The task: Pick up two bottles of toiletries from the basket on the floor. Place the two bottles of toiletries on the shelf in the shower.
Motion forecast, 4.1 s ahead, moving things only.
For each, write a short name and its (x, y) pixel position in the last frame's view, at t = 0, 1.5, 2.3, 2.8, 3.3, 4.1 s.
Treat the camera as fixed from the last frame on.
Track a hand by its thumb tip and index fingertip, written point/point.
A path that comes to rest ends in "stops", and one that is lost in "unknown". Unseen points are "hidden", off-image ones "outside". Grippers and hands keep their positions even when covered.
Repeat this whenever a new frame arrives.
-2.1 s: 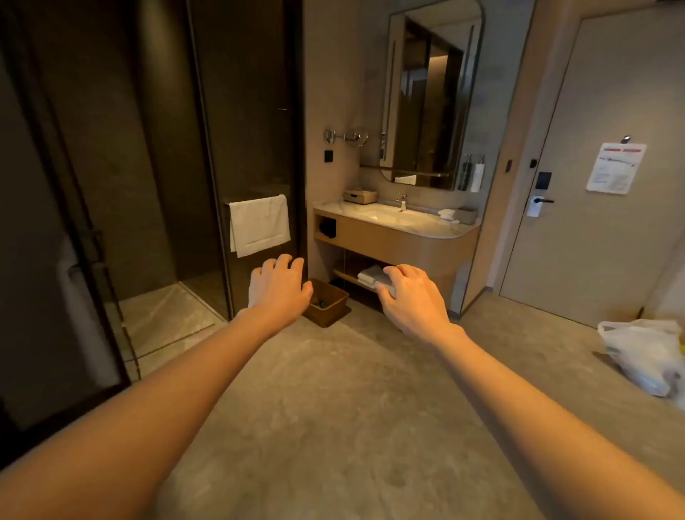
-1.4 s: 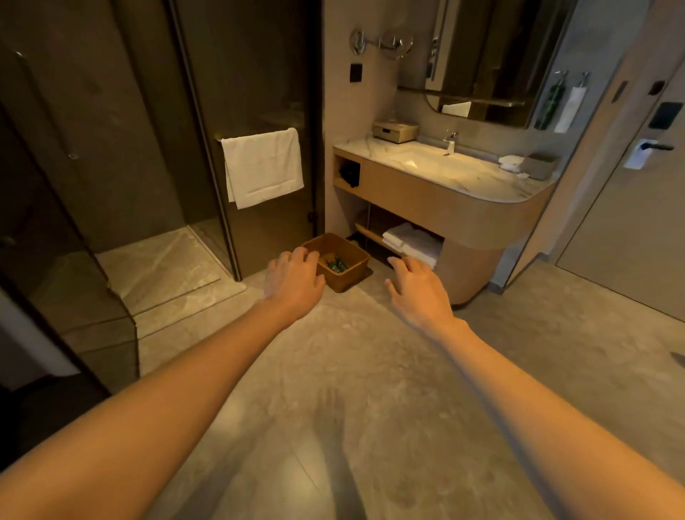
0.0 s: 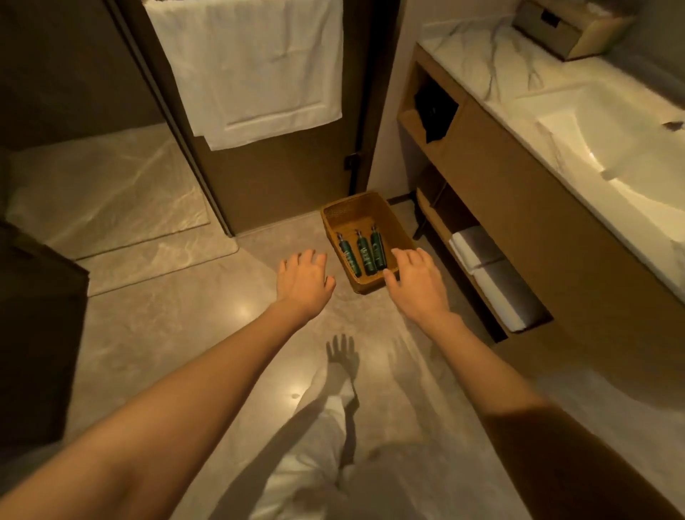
dark green body cleanser pump bottle: (349, 256) (349, 256) (349, 247) (347, 235) (330, 191) (146, 154)
dark green body cleanser pump bottle: (365, 254) (365, 254) (365, 254) (361, 245) (358, 179) (219, 115)
left hand: (332, 272)/(323, 254) (356, 234)/(349, 231) (358, 250)/(345, 246) (355, 235)/(341, 230) (340, 185)/(316, 181) (169, 139)/(105, 135)
right hand: (387, 267)/(396, 248) (370, 235)/(369, 228) (360, 246)/(363, 235) (353, 242)/(356, 236) (350, 178)/(349, 166) (201, 117)/(192, 87)

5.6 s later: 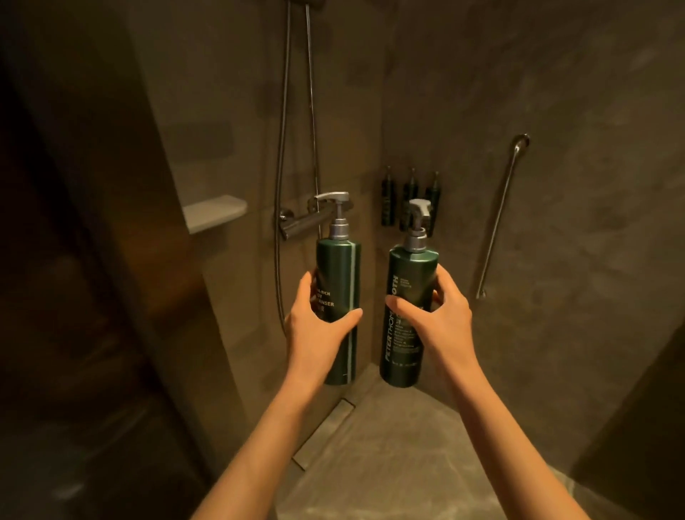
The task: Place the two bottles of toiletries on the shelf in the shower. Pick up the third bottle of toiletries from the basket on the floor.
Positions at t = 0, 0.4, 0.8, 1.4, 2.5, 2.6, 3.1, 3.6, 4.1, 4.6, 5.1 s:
dark green body cleanser pump bottle: (338, 300) (316, 216) (276, 136) (212, 133) (293, 156) (293, 156) hidden hidden hidden hidden hidden
dark green body cleanser pump bottle: (408, 307) (367, 213) (319, 138) (236, 132) (302, 152) (302, 152) hidden hidden hidden hidden hidden
left hand: (361, 312)/(318, 266) (330, 228)/(291, 198) (269, 160)/(224, 126) (202, 159)/(154, 127) (271, 253)/(253, 249) (294, 292)/(277, 289) outside outside outside unknown
right hand: (389, 299)/(409, 262) (350, 214)/(357, 189) (295, 146)/(294, 122) (209, 138)/(208, 113) (287, 227)/(272, 220) (299, 261)/(282, 256) (388, 474)/(365, 493) outside outside unknown

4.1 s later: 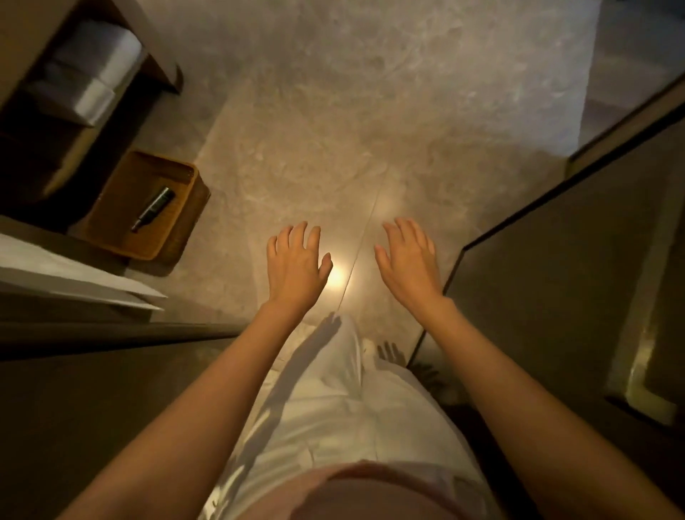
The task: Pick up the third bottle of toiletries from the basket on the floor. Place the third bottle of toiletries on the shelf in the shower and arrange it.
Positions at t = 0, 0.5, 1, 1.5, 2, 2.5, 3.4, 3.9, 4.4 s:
dark green shampoo pump bottle: (155, 207) (155, 207) (155, 207) (155, 207) (155, 207) (155, 207) (150, 208) (73, 169) outside
left hand: (325, 256)/(312, 234) (312, 131)/(299, 120) (272, 50)/(253, 47) (204, 62)/(183, 64) (106, 85)/(101, 106) (117, 142)/(113, 157) (162, 207)/(160, 219) (86, 167)/(97, 173) outside
right hand: (380, 246)/(389, 226) (366, 109)/(367, 95) (303, 14)/(296, 8) (213, 25)/(201, 27) (110, 62)/(97, 68) (107, 124)/(98, 132) (158, 208)/(146, 203) (88, 166)/(67, 171) outside

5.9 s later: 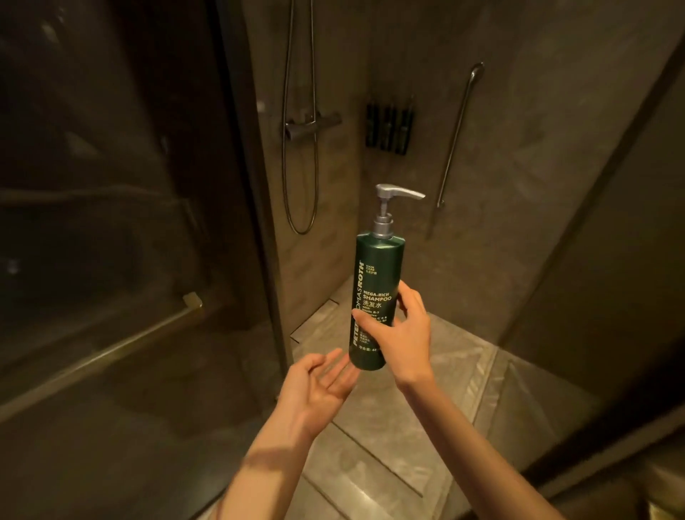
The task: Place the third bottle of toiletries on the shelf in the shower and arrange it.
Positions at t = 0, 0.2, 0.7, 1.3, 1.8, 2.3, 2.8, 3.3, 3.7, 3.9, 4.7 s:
dark green body cleanser pump bottle: hidden hidden (223, 54) (223, 54) (223, 54) (223, 54) (223, 54) (223, 54) (223, 53) (216, 54) (210, 60)
dark green shampoo pump bottle: (376, 292) (369, 224) (345, 129) (314, 78) (245, 45) (210, 61) (206, 60) (199, 58) (190, 58) stops
left hand: (330, 361)/(346, 357) (330, 284)/(343, 279) (321, 180)/(328, 176) (306, 128)/(307, 124) (246, 103)/(243, 98) (225, 115)/(218, 110) (223, 103)/(212, 93) (210, 95)/(193, 83) (215, 88)/(187, 73) (218, 87)/(182, 73) (210, 87)/(176, 65)
right hand: (353, 315)/(381, 277) (350, 242)/(373, 215) (333, 142)/(348, 122) (309, 88)/(313, 72) (246, 57)/(240, 37) (211, 72)/(207, 51) (212, 82)/(211, 57) (220, 80)/(212, 59) (227, 76)/(231, 50) (217, 77)/(227, 51) (214, 84)/(219, 58)

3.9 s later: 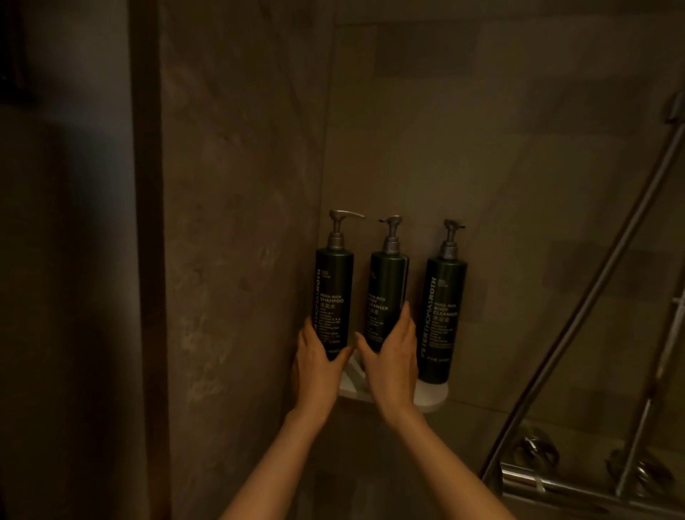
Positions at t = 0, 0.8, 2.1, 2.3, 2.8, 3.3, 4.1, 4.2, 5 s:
left hand: (356, 343)/(316, 311) (348, 339)/(313, 300) (346, 325)/(318, 291) (349, 326)/(319, 293) (346, 323)/(318, 289) (347, 323)/(319, 288) (344, 324)/(316, 292) (343, 327)/(316, 295) (395, 342)/(367, 300)
right hand: (357, 332)/(407, 300) (357, 336)/(399, 304) (362, 326)/(400, 294) (359, 325)/(399, 295) (365, 326)/(403, 296) (366, 330)/(402, 298) (369, 329)/(408, 299) (369, 329)/(407, 297) (420, 336)/(451, 314)

